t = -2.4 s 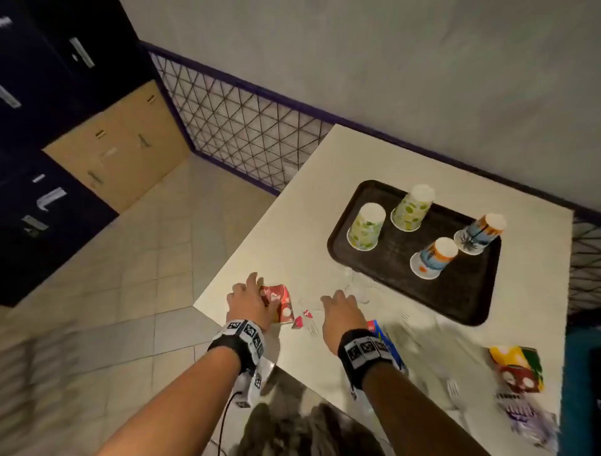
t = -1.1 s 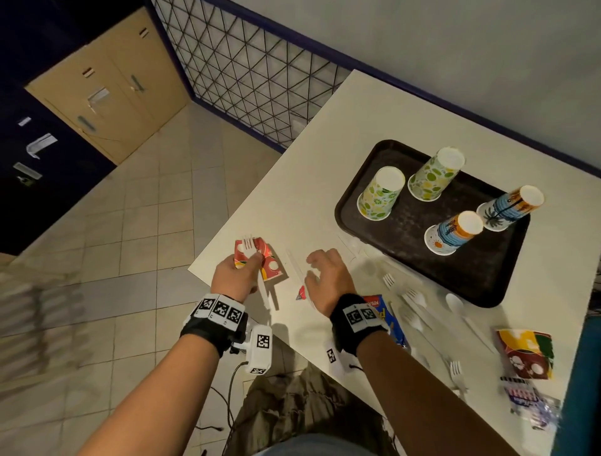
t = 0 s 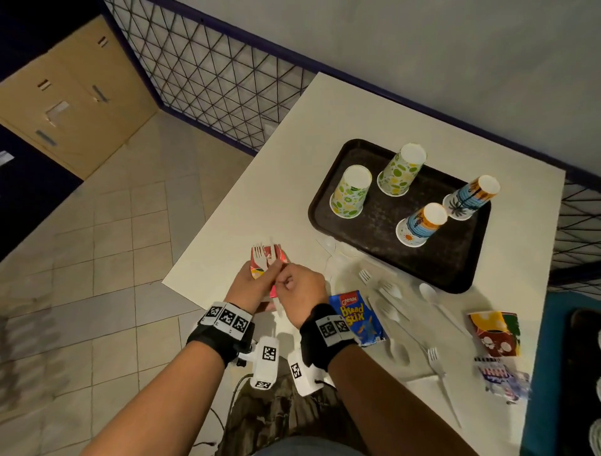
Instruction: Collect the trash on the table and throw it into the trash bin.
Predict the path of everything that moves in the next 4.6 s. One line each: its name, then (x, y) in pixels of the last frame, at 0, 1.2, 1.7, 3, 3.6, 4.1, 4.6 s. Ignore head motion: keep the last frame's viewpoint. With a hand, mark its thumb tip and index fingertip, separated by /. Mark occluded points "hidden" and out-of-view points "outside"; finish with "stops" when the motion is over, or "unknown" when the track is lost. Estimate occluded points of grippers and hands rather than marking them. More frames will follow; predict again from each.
red snack wrapper: (270, 260) (282, 276) (281, 278) (315, 275) (319, 278) (322, 250) (306, 248)
white plastic fork: (261, 260) hidden hidden hidden hidden hidden (283, 253)
translucent plastic spoon: (330, 246) (330, 246) (312, 254) (352, 247) (319, 245) (300, 251) (271, 238)
white plastic spoon: (394, 292) hidden hidden hidden (347, 249) (349, 245) (324, 235)
left hand: (279, 257)/(282, 263) (288, 273)/(268, 277) (285, 273)/(269, 281) (314, 271)/(291, 281) (329, 261)/(331, 275) (327, 246)/(312, 271) (308, 245)/(301, 252)
right hand: (280, 281)/(277, 284) (316, 277)/(349, 261) (322, 275)/(336, 256) (362, 265)/(365, 254) (330, 270)/(339, 245) (324, 269)/(331, 267) (347, 264)/(342, 256)

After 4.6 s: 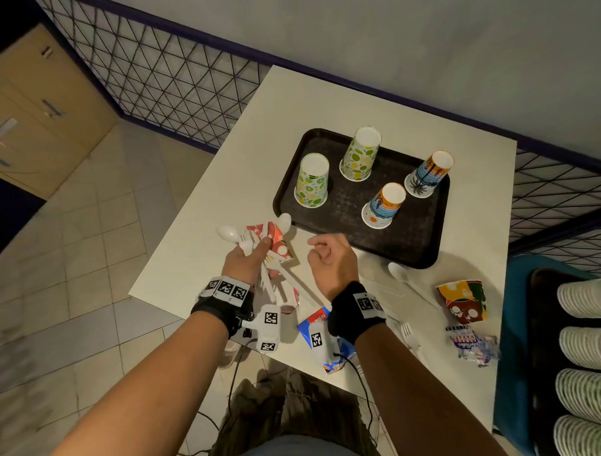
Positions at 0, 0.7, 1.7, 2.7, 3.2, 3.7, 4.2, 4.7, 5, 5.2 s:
red snack wrapper: (270, 241) (275, 257) (292, 246) (293, 251) (295, 258) (291, 265) (278, 284) (218, 311) (163, 351) (137, 384)
blue snack wrapper: (325, 340) (325, 340) (325, 340) (325, 340) (325, 340) (325, 340) (325, 335) (293, 304) (224, 344) (195, 388)
small pink wrapper scrap: (296, 296) (304, 260) (310, 278) (290, 257) (293, 263) (288, 269) hidden hidden hidden hidden
white plastic fork: (248, 248) (249, 257) (276, 254) (267, 253) (269, 258) (264, 264) (251, 284) (186, 318) (132, 373) (109, 409)
translucent plastic spoon: (230, 234) (234, 243) (260, 236) (255, 233) (258, 237) (252, 244) (238, 264) (165, 304) (102, 367) (78, 411)
white plastic spoon: (283, 225) (289, 242) (325, 237) (315, 235) (319, 244) (314, 253) (302, 272) (242, 293) (181, 324) (151, 355)
bunch of white plastic cutlery: (383, 287) (383, 287) (383, 287) (383, 287) (372, 280) (395, 279) (347, 361) (269, 380) (163, 406) (119, 423)
left hand: (271, 237)/(267, 245) (274, 255)/(274, 255) (303, 266)/(302, 255) (302, 262)/(298, 251) (302, 268)/(297, 258) (295, 272)/(292, 265) (285, 298)/(280, 284) (225, 322)/(224, 312) (173, 361)/(172, 347) (150, 388)/(145, 383)
right hand: (311, 252)/(306, 244) (306, 256)/(305, 250) (307, 259)/(299, 255) (366, 302)/(378, 270) (369, 289)/(370, 272) (374, 272)/(376, 264) (327, 347)/(345, 323) (304, 311)/(308, 307) (235, 341)/(234, 325) (188, 377)/(195, 359)

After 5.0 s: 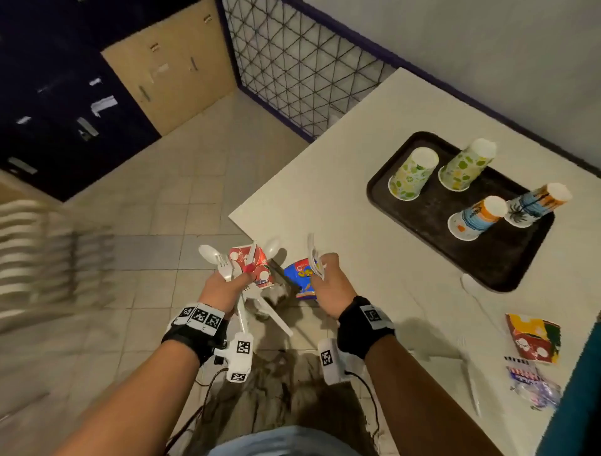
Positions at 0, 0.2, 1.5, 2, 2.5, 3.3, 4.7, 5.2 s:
red snack wrapper: (252, 264) (218, 285) hidden hidden hidden hidden hidden hidden
blue snack wrapper: (301, 277) (261, 306) hidden hidden hidden hidden hidden hidden
clear purple-printed wrapper: (533, 384) (533, 384) (533, 384) (533, 384) (533, 384) (533, 384) (518, 392) (547, 414)
white plastic fork: (226, 270) (195, 294) hidden hidden hidden hidden hidden hidden
translucent plastic spoon: (210, 255) (177, 284) hidden hidden hidden hidden hidden hidden
white plastic spoon: (271, 249) (234, 268) hidden hidden hidden hidden hidden hidden
bunch of white plastic cutlery: (315, 258) (265, 279) hidden hidden hidden hidden hidden hidden
long white plastic spoon: (477, 295) (477, 295) (477, 295) (477, 295) (477, 295) (514, 349) (538, 372) (591, 401)
white plastic spoon and utensil bunch: hidden hidden hidden (425, 315) (425, 315) (455, 329) (541, 321) (515, 296)
left hand: (260, 273)/(256, 266) (228, 292)/(222, 288) (244, 285)/(243, 285) (270, 279)/(268, 270) (414, 314)/(432, 302) (475, 357)/(465, 340) (558, 342)/(525, 316) (536, 334)/(523, 326)
right hand: (312, 277)/(315, 266) (261, 294)/(268, 285) (265, 288)/(264, 286) (303, 302)/(297, 299) (499, 330)/(501, 310) (506, 360)/(518, 346) (534, 389)/(542, 389) (579, 415)/(571, 414)

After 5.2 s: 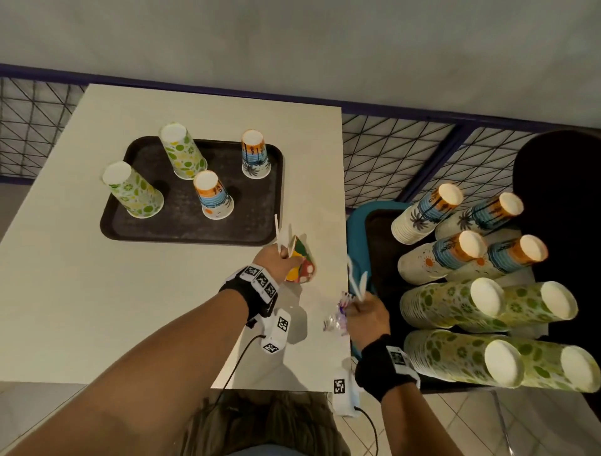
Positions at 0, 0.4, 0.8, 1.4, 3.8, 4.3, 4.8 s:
yellow, green and red snack wrapper: (300, 262) (285, 264) (273, 284) (274, 263) hidden hidden hidden
clear purple-printed wrapper: (338, 315) (303, 274) (270, 266) (248, 243) hidden hidden hidden
long white plastic spoon: (355, 282) (319, 256) (301, 240) hidden hidden hidden hidden
white plastic spoon and utensil bunch: (283, 237) (257, 241) (232, 249) (226, 240) hidden hidden hidden
left hand: (301, 260)/(284, 263) (299, 263)/(291, 271) (266, 278)/(252, 279) (250, 256)/(259, 260) unknown
right hand: (351, 301)/(348, 303) (311, 261)/(316, 267) (298, 260)/(295, 273) (287, 280)/(274, 277) unknown

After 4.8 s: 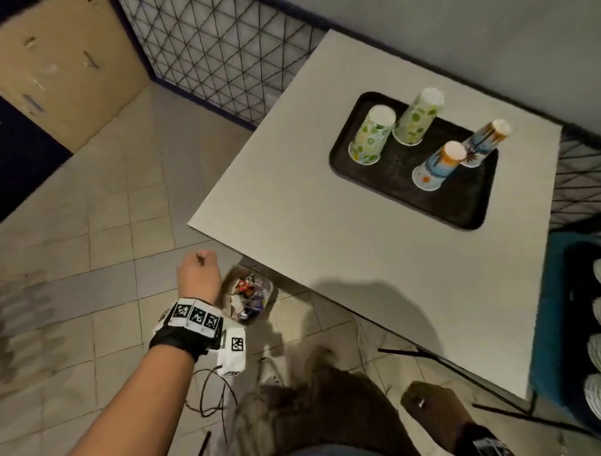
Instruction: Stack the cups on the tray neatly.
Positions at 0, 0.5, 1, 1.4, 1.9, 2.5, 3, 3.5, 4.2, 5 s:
green leaf-patterned cup stack: outside outside outside outside outside outside outside outside (456, 63) (407, 94)
green leaf-patterned cup stack: outside outside outside outside outside outside outside outside (497, 76) (411, 110)

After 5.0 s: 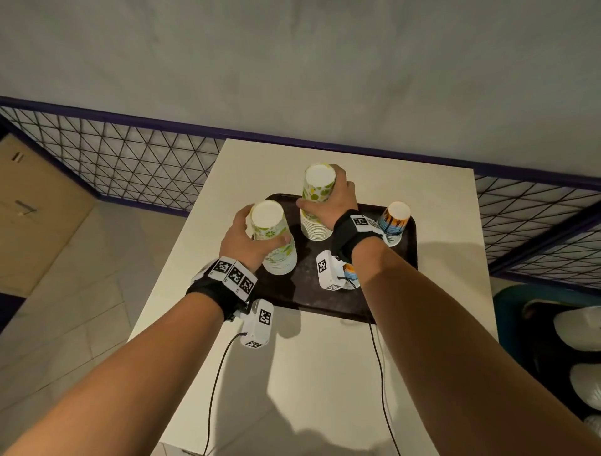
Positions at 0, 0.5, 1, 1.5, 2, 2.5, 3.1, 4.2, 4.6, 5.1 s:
green leaf-patterned cup stack: (273, 235) (272, 233) (281, 251) stops
green leaf-patterned cup stack: (317, 200) (317, 202) (316, 217) stops
green leaf-patterned cup stack: outside outside outside outside outside outside outside (259, 167) (258, 176) (269, 203)
green leaf-patterned cup stack: outside outside outside outside outside outside outside (392, 126) (320, 138) (319, 172)
left hand: (289, 238)/(257, 210) (290, 244)/(246, 201) (484, 385)/(477, 347) outside outside outside outside (316, 220)/(259, 178) (295, 213)/(258, 184) (291, 225)/(254, 191)
right hand: (300, 203)/(329, 171) (315, 203)/(346, 171) (595, 399)/outside outside outside outside outside (344, 173)/(380, 136) (304, 175)/(336, 143) (306, 192)/(338, 160)

